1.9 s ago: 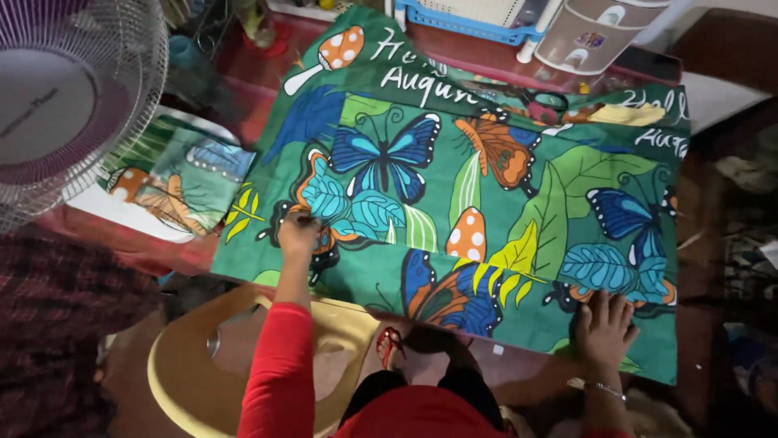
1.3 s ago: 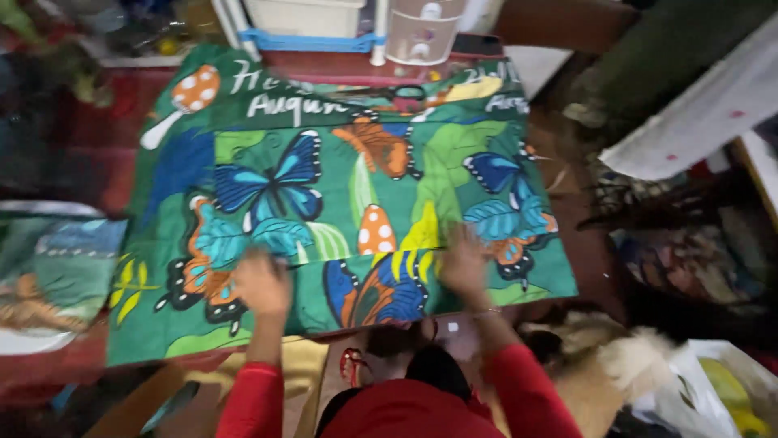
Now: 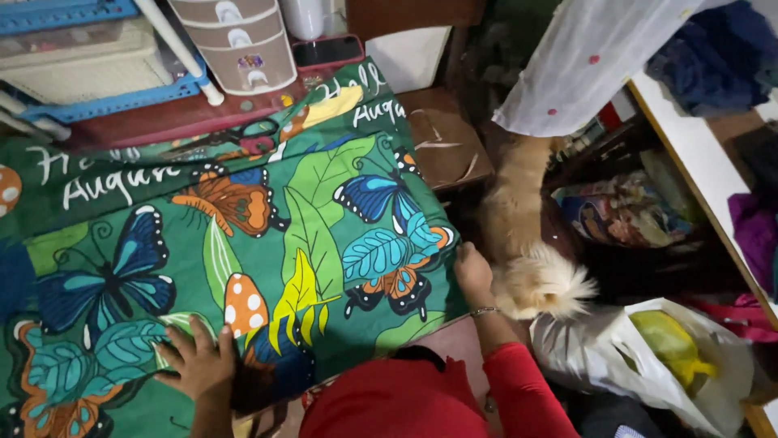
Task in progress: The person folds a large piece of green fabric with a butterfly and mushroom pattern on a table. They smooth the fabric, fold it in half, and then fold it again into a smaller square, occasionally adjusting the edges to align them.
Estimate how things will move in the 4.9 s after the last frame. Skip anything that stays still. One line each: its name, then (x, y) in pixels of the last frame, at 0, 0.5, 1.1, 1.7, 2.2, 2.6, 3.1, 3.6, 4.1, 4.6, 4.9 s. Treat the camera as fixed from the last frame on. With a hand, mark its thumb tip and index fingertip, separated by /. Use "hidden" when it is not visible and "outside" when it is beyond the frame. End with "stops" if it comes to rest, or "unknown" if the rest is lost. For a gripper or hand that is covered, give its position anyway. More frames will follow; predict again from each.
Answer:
smaller green butterfly-print fabric piece: (237, 262) (242, 256) (239, 244) (238, 247) (240, 251) (243, 248) (237, 250) (229, 248) (216, 257) (218, 258) (210, 260)
left hand: (226, 328)/(189, 315) (265, 316)/(233, 297) (307, 293)/(280, 270) (304, 288)/(278, 265) (306, 290)/(280, 267) (307, 290)/(280, 267) (305, 294)/(277, 276) (184, 363)/(155, 344) (58, 399)/(11, 403) (45, 405)/(19, 400) (143, 371)/(116, 358)
right hand: (459, 249)/(463, 257) (410, 253)/(413, 223) (396, 138)/(382, 127) (381, 135)/(372, 134) (392, 137)/(384, 133) (367, 141)/(376, 137) (327, 213)/(320, 189) (360, 266)/(357, 238) (305, 305)/(300, 275) (343, 287)/(349, 258) (301, 316)/(288, 295)

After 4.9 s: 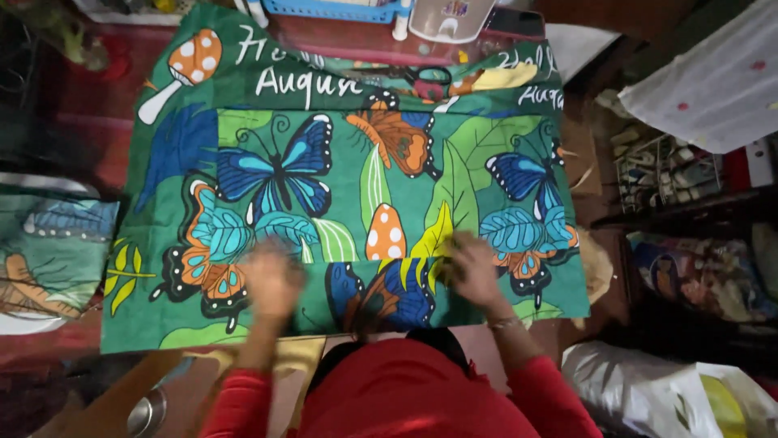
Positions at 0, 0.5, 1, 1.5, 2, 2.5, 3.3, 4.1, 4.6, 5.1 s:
left hand: (295, 262)/(283, 243) (360, 243)/(360, 242) (371, 235)/(370, 227) (364, 224)/(366, 216) (344, 217)/(345, 211) (329, 223)/(330, 217) (228, 266)/(221, 258) (207, 255)/(199, 255) (192, 236)/(178, 238) (187, 242)/(182, 240)
right hand: (441, 263)/(439, 240) (423, 241)/(424, 239) (419, 221)/(425, 221) (431, 219)/(428, 214) (426, 213)/(427, 209) (432, 212)/(433, 209) (530, 252)/(534, 234) (557, 253)/(562, 249) (574, 238)/(575, 230) (610, 263)/(594, 246)

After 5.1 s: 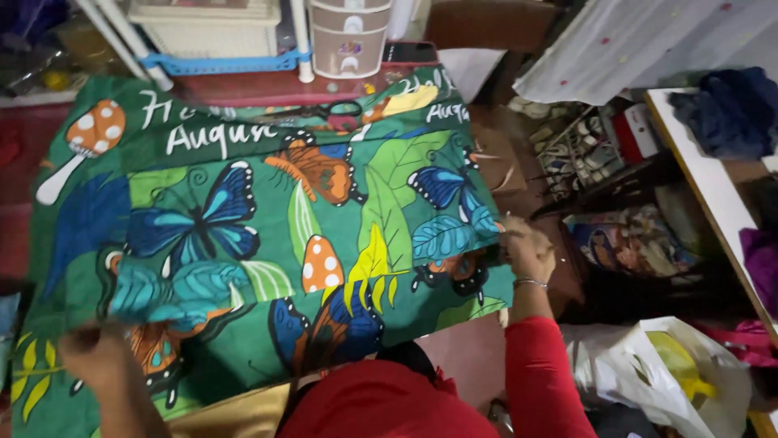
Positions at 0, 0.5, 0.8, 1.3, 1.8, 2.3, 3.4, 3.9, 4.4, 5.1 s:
smaller green butterfly-print fabric piece: (304, 219) (308, 221) (313, 218) (300, 186) (305, 182) (311, 183) (313, 170) (312, 156) (320, 156) (317, 151)
left hand: (105, 314)/(98, 313) (120, 308)/(106, 307) (204, 224)/(207, 217) (300, 154)/(309, 151) (321, 151)/(326, 143) (327, 151)/(330, 143) (319, 116)/(317, 117) (305, 84)/(304, 84) (311, 80)/(308, 77) (245, 94)/(244, 96)
right hand: (536, 243)/(519, 230) (494, 232)/(495, 225) (445, 194)/(445, 181) (341, 157)/(339, 135) (331, 157)/(333, 137) (331, 153)/(339, 137) (345, 294)/(333, 269) (349, 290)/(342, 274) (328, 275)/(348, 274) (336, 269)/(347, 272)

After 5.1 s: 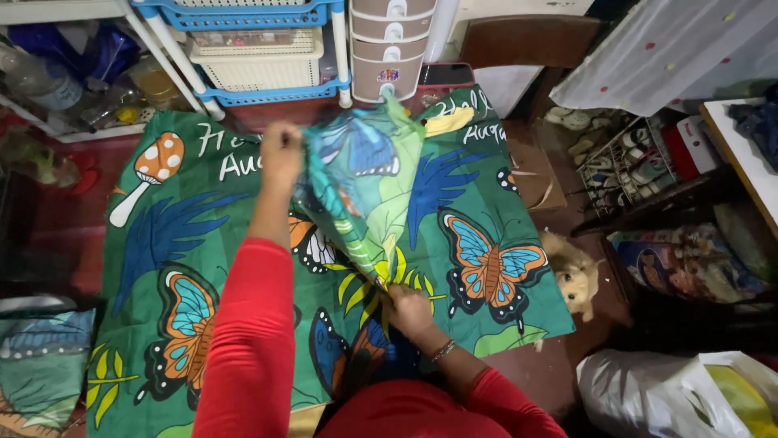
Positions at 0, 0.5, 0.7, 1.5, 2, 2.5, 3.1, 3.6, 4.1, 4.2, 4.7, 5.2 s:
smaller green butterfly-print fabric piece: (365, 183) (350, 199) (351, 199) (349, 201) (349, 198) (350, 200) stops
left hand: (300, 131)/(298, 132) (379, 282)/(375, 275) (368, 290)/(366, 284) (370, 301)/(367, 296) (385, 292)/(372, 289) (380, 292)/(376, 290) (378, 301)/(374, 296) (378, 303)/(375, 298) (370, 306)/(370, 306) (368, 310)/(366, 310) (373, 331)/(379, 322) (374, 335)/(374, 323)
right hand: (380, 297)/(390, 300) (373, 299)/(386, 301) (374, 305)/(389, 305) (379, 311)/(390, 316) (383, 308)/(391, 315) (393, 310)/(395, 316) (386, 310)/(389, 314) (384, 311)/(384, 311) (381, 313)/(383, 313) (381, 314)/(382, 315) (384, 315)/(381, 313) (376, 315)/(388, 317)

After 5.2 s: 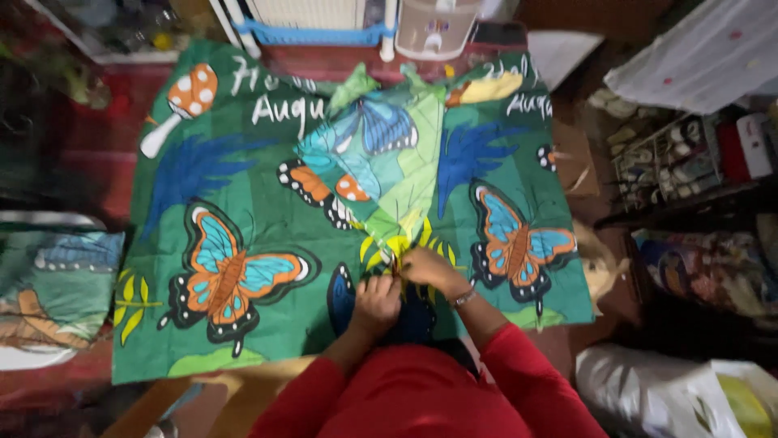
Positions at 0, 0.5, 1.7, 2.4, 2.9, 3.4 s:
smaller green butterfly-print fabric piece: (382, 152) (377, 153) (427, 190) (387, 192) (379, 200) (382, 199)
right hand: (399, 271)/(410, 275) (322, 192)/(326, 176) (548, 241)/(563, 236) (262, 230)/(264, 199) (309, 284)/(282, 267) (552, 248)/(556, 242)

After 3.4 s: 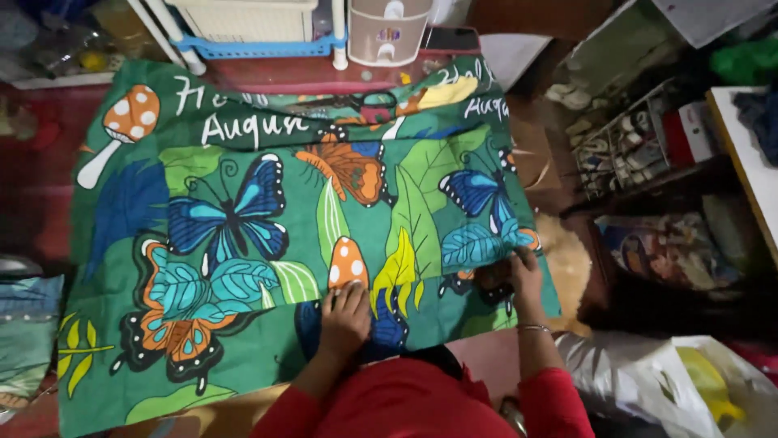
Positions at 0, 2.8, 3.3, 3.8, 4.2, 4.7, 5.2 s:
small sewing pin: hidden hidden hidden (420, 57) (408, 140) (391, 259) (362, 281)
right hand: (513, 251)/(517, 245) (409, 78)/(409, 73) (410, 77)/(409, 76) (424, 60)/(418, 55) (427, 178)/(429, 177) (389, 266)/(390, 259) (357, 277)/(362, 276)

